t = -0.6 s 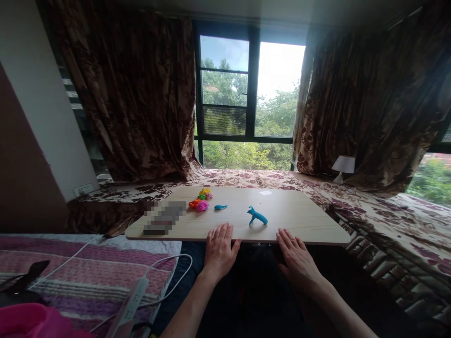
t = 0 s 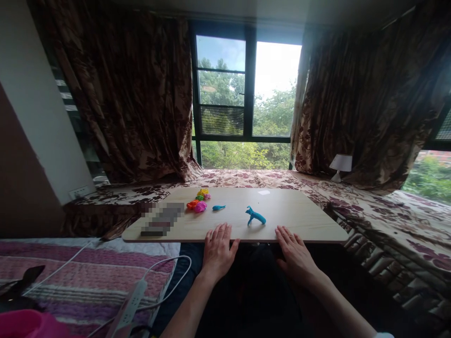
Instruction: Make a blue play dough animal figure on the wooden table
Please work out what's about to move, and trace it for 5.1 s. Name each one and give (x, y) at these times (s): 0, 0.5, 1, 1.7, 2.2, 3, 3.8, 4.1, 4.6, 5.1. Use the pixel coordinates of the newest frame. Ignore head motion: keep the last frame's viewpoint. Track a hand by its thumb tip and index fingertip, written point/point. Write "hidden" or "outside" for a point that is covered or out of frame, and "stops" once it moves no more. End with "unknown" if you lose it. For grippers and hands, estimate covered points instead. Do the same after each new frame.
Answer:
right hand: (284, 258)/(276, 230) (284, 258)/(277, 230) (285, 260)/(276, 231) (284, 249)/(278, 223) (286, 250)/(278, 224) (287, 257)/(278, 230) (287, 247)/(281, 222) (288, 252)/(280, 226) stops

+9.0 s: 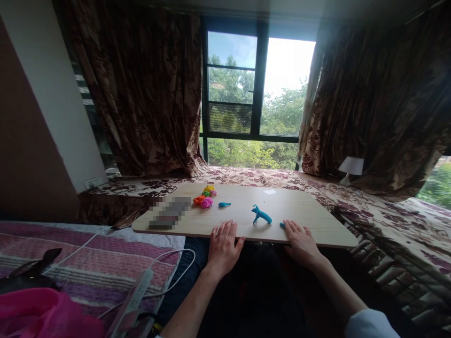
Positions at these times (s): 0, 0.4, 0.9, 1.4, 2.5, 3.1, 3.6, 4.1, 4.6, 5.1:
blue play dough roll: (283, 225) (282, 224) (282, 224) (283, 224) (281, 226) (278, 226) (278, 227) (279, 226) (263, 245) (262, 258)
right hand: (291, 246)/(284, 222) (291, 247)/(283, 223) (291, 247)/(284, 222) (290, 245)/(285, 222) (289, 249)/(282, 225) (287, 253)/(279, 228) (288, 251)/(279, 226) (286, 239)/(279, 226) (277, 251)/(267, 243) (265, 266)/(260, 257)

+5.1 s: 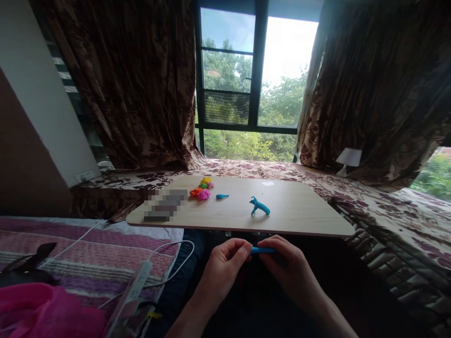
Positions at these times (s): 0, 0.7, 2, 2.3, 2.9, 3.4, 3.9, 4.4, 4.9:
blue play dough roll: (261, 250) (259, 250) (270, 242) (285, 234) (276, 230) (270, 237) (271, 242) (272, 245) (272, 241)
short tapered blue play dough piece: hidden hidden (244, 251) (215, 204) (219, 205) (223, 205) stops
left hand: (249, 247)/(253, 246) (253, 253)/(256, 244) (248, 247)/(249, 252) (220, 204)/(218, 201) (233, 210)/(232, 205) (267, 239)/(270, 238) (268, 241)/(272, 237) (264, 238)/(269, 247) (267, 243)/(270, 236)
right hand: (264, 257)/(259, 249) (265, 257)/(260, 248) (272, 243)/(268, 243) (288, 234)/(283, 229) (283, 232)/(278, 227) (273, 241)/(269, 236) (273, 246)/(268, 239) (271, 248)/(267, 248) (273, 246)/(268, 241)

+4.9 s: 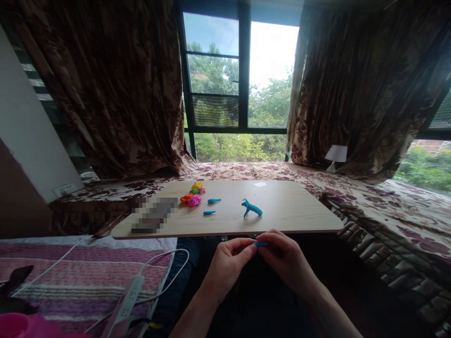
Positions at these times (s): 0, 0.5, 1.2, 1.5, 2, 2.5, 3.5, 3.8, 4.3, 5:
blue play dough roll: (261, 244) (272, 229) (266, 227) (270, 227) (271, 225) hidden hidden hidden hidden (271, 223)
left hand: (256, 247)/(260, 239) (231, 228)/(234, 229) (212, 212)/(214, 212) (213, 209)/(214, 207) (268, 232)/(272, 230) (254, 236)/(261, 228) (253, 240)/(260, 227) (252, 242)/(260, 228) (252, 243)/(261, 228) (258, 236)/(262, 226)
right hand: (263, 249)/(257, 244) (273, 231)/(270, 230) (269, 224)/(264, 220) (271, 224)/(268, 224) (277, 228)/(271, 225) (278, 220)/(276, 222) (283, 236)/(270, 220) (281, 240)/(268, 220) (281, 241)/(269, 221) (275, 224)/(268, 220)

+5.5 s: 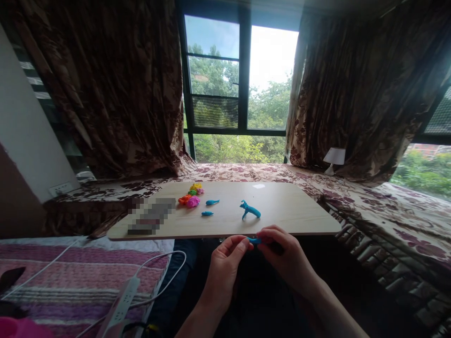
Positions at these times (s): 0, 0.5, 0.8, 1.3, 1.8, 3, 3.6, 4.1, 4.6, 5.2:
blue play dough animal figure: (250, 210) (250, 210) (250, 210) (252, 201) (255, 220) (250, 228) (250, 228) (249, 231) (253, 225) (253, 225)
blue play dough roll: (254, 241) (250, 243) (242, 241) (234, 243) (235, 241) (236, 245) (237, 243) (235, 247) (239, 240) (243, 241)
left hand: (246, 242)/(249, 239) (250, 245)/(250, 236) (240, 241)/(240, 232) (234, 238)/(235, 228) (240, 243)/(241, 233) (241, 246)/(246, 240) (242, 246)/(244, 236) (242, 246)/(244, 244) (246, 245)/(240, 232) (240, 243)/(242, 236)
right hand: (262, 246)/(257, 237) (258, 250)/(255, 245) (263, 221)/(258, 212) (254, 211)/(251, 207) (259, 231)/(252, 221) (254, 240)/(246, 228) (254, 241)/(246, 228) (253, 244)/(245, 230) (254, 239)/(249, 227) (254, 239)/(248, 227)

